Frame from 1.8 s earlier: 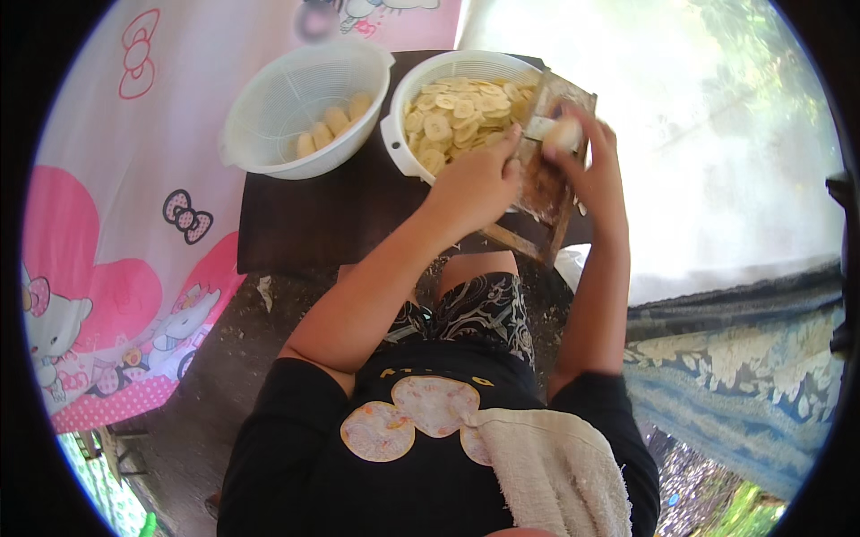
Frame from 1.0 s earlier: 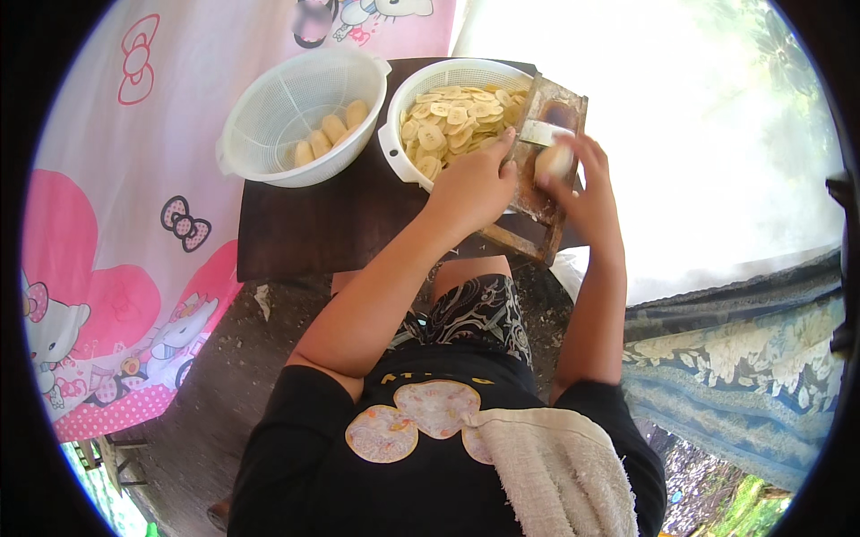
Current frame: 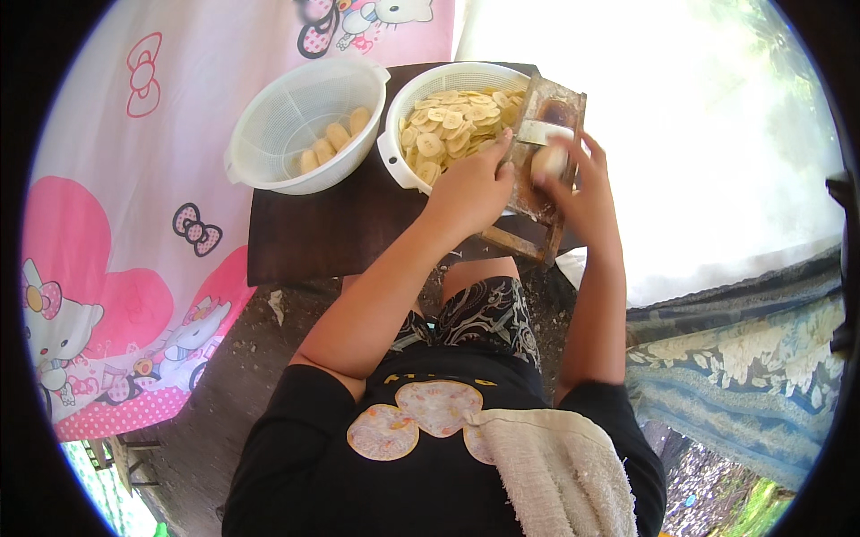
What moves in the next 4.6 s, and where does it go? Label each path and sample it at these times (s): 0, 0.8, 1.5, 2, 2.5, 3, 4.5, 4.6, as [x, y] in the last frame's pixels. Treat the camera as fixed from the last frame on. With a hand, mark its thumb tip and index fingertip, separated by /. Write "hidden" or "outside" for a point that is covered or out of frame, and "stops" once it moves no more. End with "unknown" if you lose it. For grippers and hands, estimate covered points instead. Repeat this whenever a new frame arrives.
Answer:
wooden mandoline slicer: [540, 165] [537, 166] [542, 166] [527, 146] [427, 82] [424, 110] [526, 156] [526, 155]
peeled banana piece: [548, 162] [566, 105] [548, 172] [551, 85] [466, 17] [460, 34] [544, 91] [544, 90]
white colander of banana slices: [469, 136] [469, 136] [469, 136] [469, 136] [480, 147] [481, 149] [463, 137] [463, 137]
left hand: [507, 168]/[504, 135] [507, 170]/[504, 135] [510, 168]/[506, 134] [487, 146]/[484, 115] [382, 81]/[395, 56] [379, 107]/[390, 80] [499, 153]/[491, 127] [499, 154]/[492, 127]
right hand: [540, 173]/[554, 134] [553, 117]/[570, 93] [544, 178]/[552, 141] [574, 88]/[587, 67] [544, 147]/[556, 132] [557, 142]/[567, 126] [536, 95]/[553, 76] [534, 97]/[551, 78]

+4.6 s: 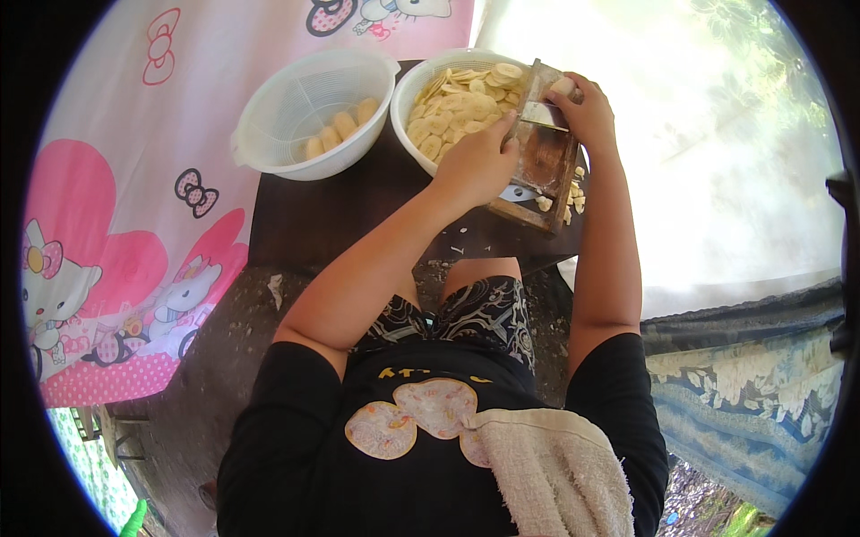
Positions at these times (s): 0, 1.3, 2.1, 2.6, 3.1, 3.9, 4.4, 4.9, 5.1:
peeled banana piece: [562, 87] [558, 136] [559, 104] [553, 105] [558, 104] [566, 100] [559, 101] [558, 101] [553, 134]
right hand: [552, 92]/[570, 76] [549, 143]/[562, 115] [551, 110]/[561, 92] [547, 113]/[558, 95] [549, 109]/[560, 95] [555, 101]/[561, 91] [553, 102]/[556, 93] [552, 101]/[556, 96] [548, 127]/[555, 119]

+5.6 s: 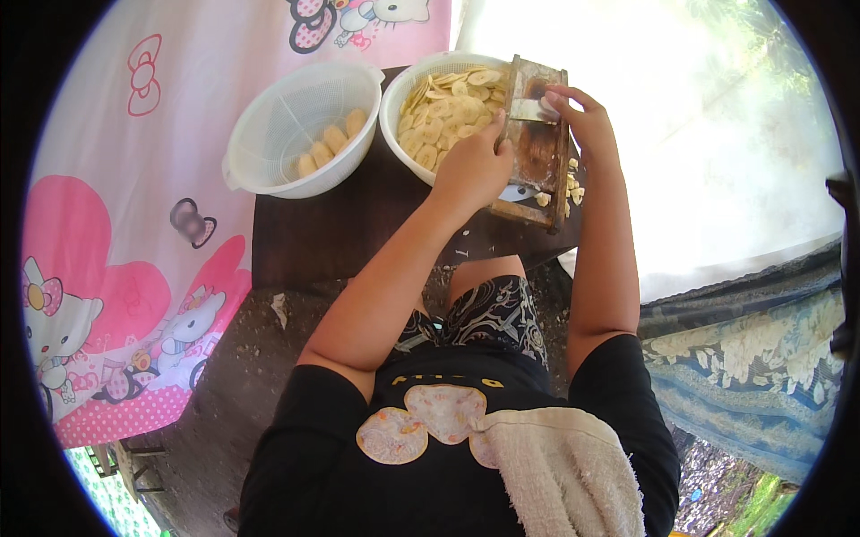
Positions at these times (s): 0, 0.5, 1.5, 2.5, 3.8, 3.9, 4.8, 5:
wooden mandoline slicer: [533, 144] [530, 144] [534, 141] [487, 88] [512, 131] [512, 131] [528, 138] [530, 137]
whole peeled banana: [306, 166] [306, 166] [306, 166] [306, 166] [303, 85] [356, 74] [551, 98] [554, 69]
left hand: [507, 144]/[498, 116] [505, 144]/[499, 115] [508, 144]/[501, 117] [458, 83]/[459, 65] [311, 81]/[308, 78] [367, 65]/[355, 67] [507, 141]/[492, 114] [505, 140]/[490, 113]
right hand: [546, 96]/[545, 91] [545, 115]/[548, 109] [553, 117]/[548, 106] [583, 159]/[575, 153] [590, 130]/[593, 112] [550, 117]/[548, 95] [548, 110]/[567, 73] [548, 82]/[568, 50]

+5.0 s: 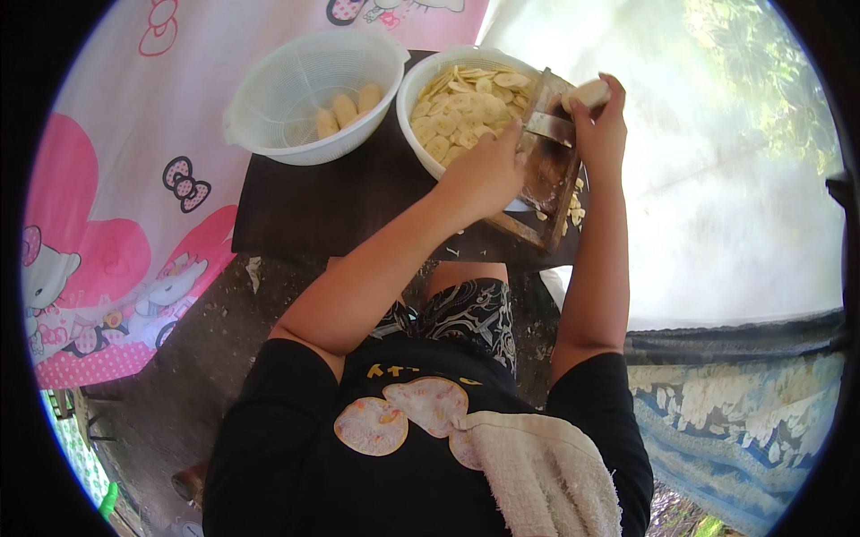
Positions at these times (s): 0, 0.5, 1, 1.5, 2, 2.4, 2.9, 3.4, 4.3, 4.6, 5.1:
whole peeled banana: [586, 95] [587, 96] [582, 92] [580, 91] [583, 93] [574, 133] [578, 139] [573, 154] [569, 172] [584, 92] [583, 91]
right hand: [575, 105]/[603, 78] [577, 106]/[602, 83] [570, 104]/[596, 78] [571, 101]/[595, 73] [570, 104]/[598, 83] [566, 144]/[595, 116] [565, 147]/[597, 119] [562, 161]/[594, 130] [558, 171]/[590, 137] [567, 98]/[594, 78] [566, 99]/[592, 81]

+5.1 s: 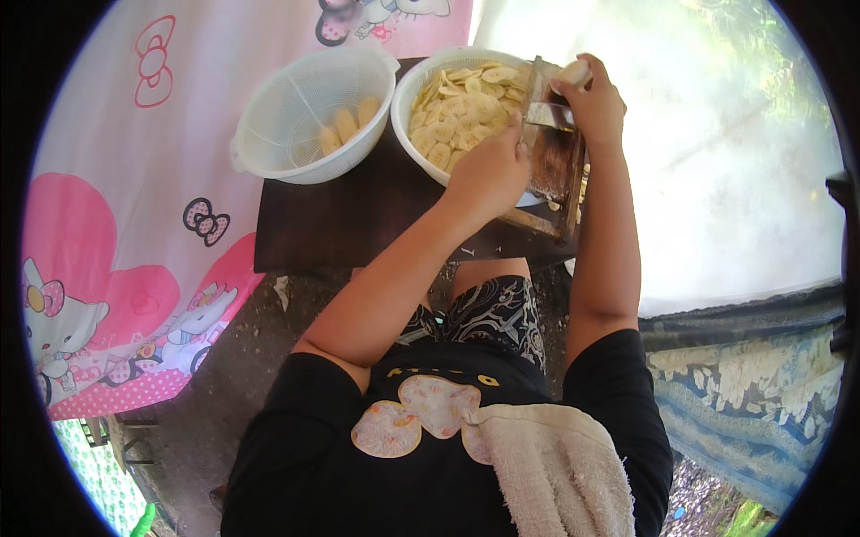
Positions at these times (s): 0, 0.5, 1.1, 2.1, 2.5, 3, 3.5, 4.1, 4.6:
whole peeled banana: [571, 77] [573, 79] [573, 88] [574, 174] [573, 112] [573, 106] [569, 99] [570, 146] [570, 93]
right hand: [557, 87]/[580, 65] [558, 95]/[582, 70] [563, 92]/[583, 69] [567, 166]/[585, 142] [564, 122]/[584, 103] [565, 114]/[585, 98] [560, 105]/[578, 94] [561, 145]/[581, 127] [563, 95]/[572, 79]

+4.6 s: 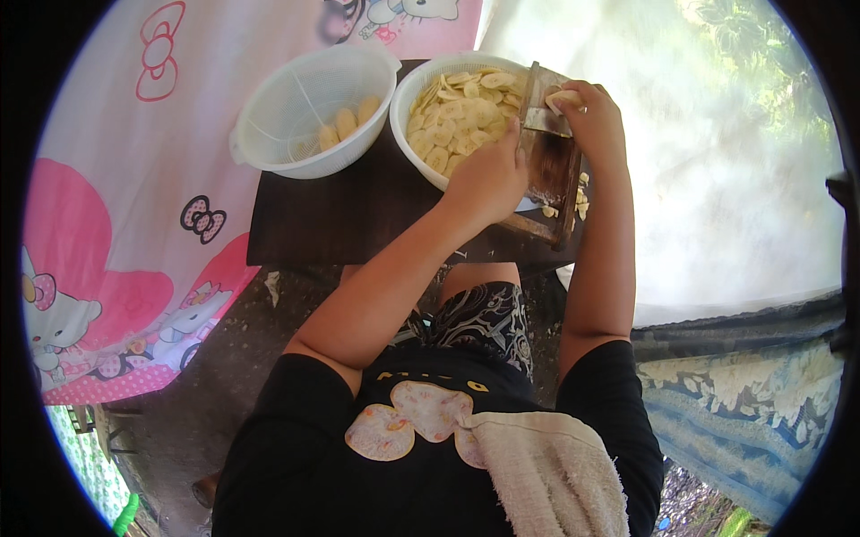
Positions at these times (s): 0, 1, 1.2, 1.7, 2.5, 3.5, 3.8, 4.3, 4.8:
wooden mandoline slicer: [543, 153] [545, 155] [548, 155] [487, 86] [535, 146] stops
whole peeled banana: [564, 101] [561, 91] [552, 182] [596, 88] [542, 171] [547, 166] [560, 83] [557, 86] [552, 85]
left hand: [520, 154]/[510, 123] [520, 155]/[510, 124] [522, 155]/[511, 123] [459, 78]/[469, 68] [508, 141]/[502, 114] [510, 144]/[506, 116] stops
right hand: [557, 102]/[566, 88] [559, 99]/[565, 88] [550, 186]/[556, 170] [591, 85]/[596, 81] [547, 176]/[551, 151] [546, 168]/[555, 147] [557, 84]/[565, 82] [552, 83]/[564, 78] [546, 86]/[555, 74]

